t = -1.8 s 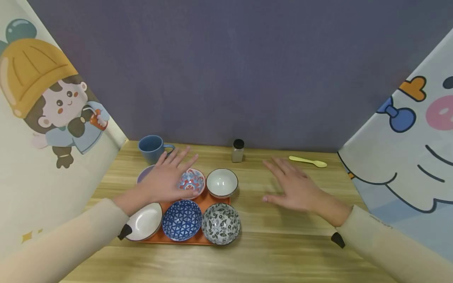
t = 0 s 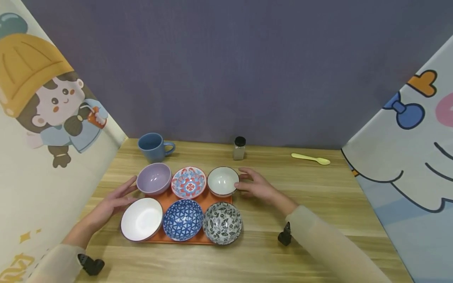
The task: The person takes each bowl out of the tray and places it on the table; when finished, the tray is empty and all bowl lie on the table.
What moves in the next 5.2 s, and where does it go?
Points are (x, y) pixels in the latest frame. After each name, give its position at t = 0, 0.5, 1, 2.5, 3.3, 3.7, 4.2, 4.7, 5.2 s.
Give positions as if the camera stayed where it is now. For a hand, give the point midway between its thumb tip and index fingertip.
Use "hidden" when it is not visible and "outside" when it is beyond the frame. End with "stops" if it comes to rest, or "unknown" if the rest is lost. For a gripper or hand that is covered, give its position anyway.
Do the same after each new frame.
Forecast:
small white bowl with dark rim: (223, 182) (223, 182) (223, 182) (238, 174) (287, 167) (306, 173) (329, 180) (344, 186) (348, 187)
red and blue floral bowl: (189, 182) (189, 182) (189, 182) (189, 182) (189, 182) (189, 182) (189, 182) (203, 183) (205, 184)
purple bowl: (154, 179) (154, 179) (154, 179) (154, 179) (154, 179) (154, 179) (154, 179) (168, 184) (170, 184)
left hand: (133, 188) (134, 191) (135, 191) (136, 193) (139, 183) (142, 182) (144, 180) (148, 185) (151, 189)
right hand: (239, 177) (236, 180) (236, 179) (253, 171) (305, 168) (325, 175) (350, 183) (365, 191) (368, 193)

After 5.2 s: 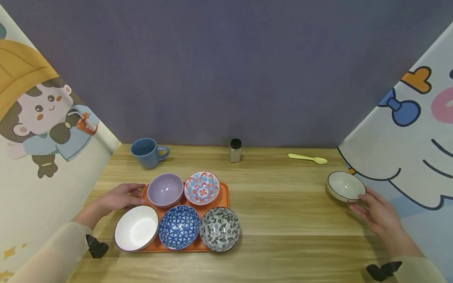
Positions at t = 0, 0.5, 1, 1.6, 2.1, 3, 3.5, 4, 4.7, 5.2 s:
right hand: (367, 192) (366, 193) (366, 194) (367, 189) (338, 167) (230, 179) (218, 185) stops

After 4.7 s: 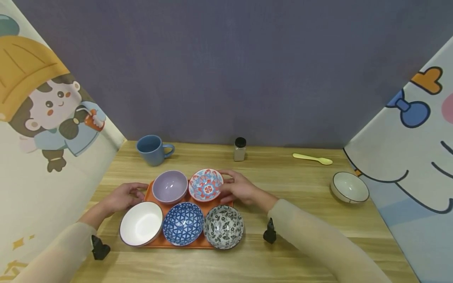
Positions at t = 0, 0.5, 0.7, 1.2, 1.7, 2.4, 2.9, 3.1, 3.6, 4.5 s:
red and blue floral bowl: (206, 185) (207, 186) (208, 184) (217, 173) (238, 165) (281, 176) (301, 184) (304, 185) stops
right hand: (219, 181) (221, 181) (223, 179) (234, 169) (255, 163) (299, 176) (321, 186) (323, 188) (324, 190) (331, 191)

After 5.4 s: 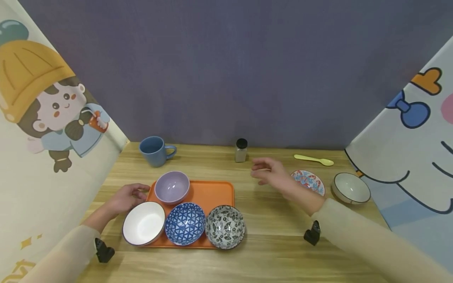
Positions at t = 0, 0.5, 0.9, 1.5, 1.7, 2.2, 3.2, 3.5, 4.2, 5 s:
purple bowl: (173, 187) (173, 187) (173, 187) (172, 187) (172, 187) (172, 188) (177, 185) (183, 180) (210, 168) (249, 171)
right hand: (253, 168) (209, 170) (192, 176) (187, 180) (186, 182) (184, 183) (191, 179) (197, 174) (225, 165) (265, 171)

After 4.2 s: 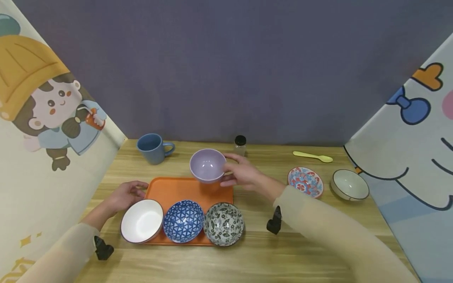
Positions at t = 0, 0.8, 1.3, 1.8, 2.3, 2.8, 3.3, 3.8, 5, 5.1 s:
purple bowl: (208, 166) (248, 169) (259, 180) stops
right hand: (223, 162) (263, 169) (275, 180) (277, 185) (276, 185) (276, 185) (281, 186) (267, 202) (237, 220) (237, 220)

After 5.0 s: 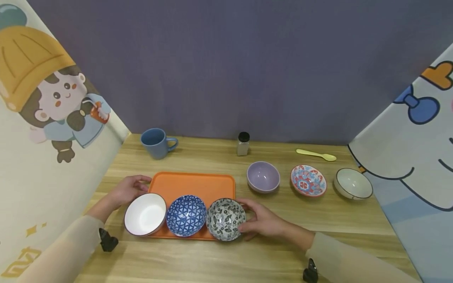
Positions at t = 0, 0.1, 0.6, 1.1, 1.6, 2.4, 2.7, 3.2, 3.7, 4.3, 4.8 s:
black and white floral bowl: (226, 219) (226, 219) (226, 221) (226, 221) (231, 216) (275, 200) (303, 200) (343, 214) (361, 225) stops
right hand: (239, 216) (239, 216) (240, 216) (241, 215) (249, 211) (295, 200) (325, 201) (368, 217) (389, 232) (390, 236) (392, 237)

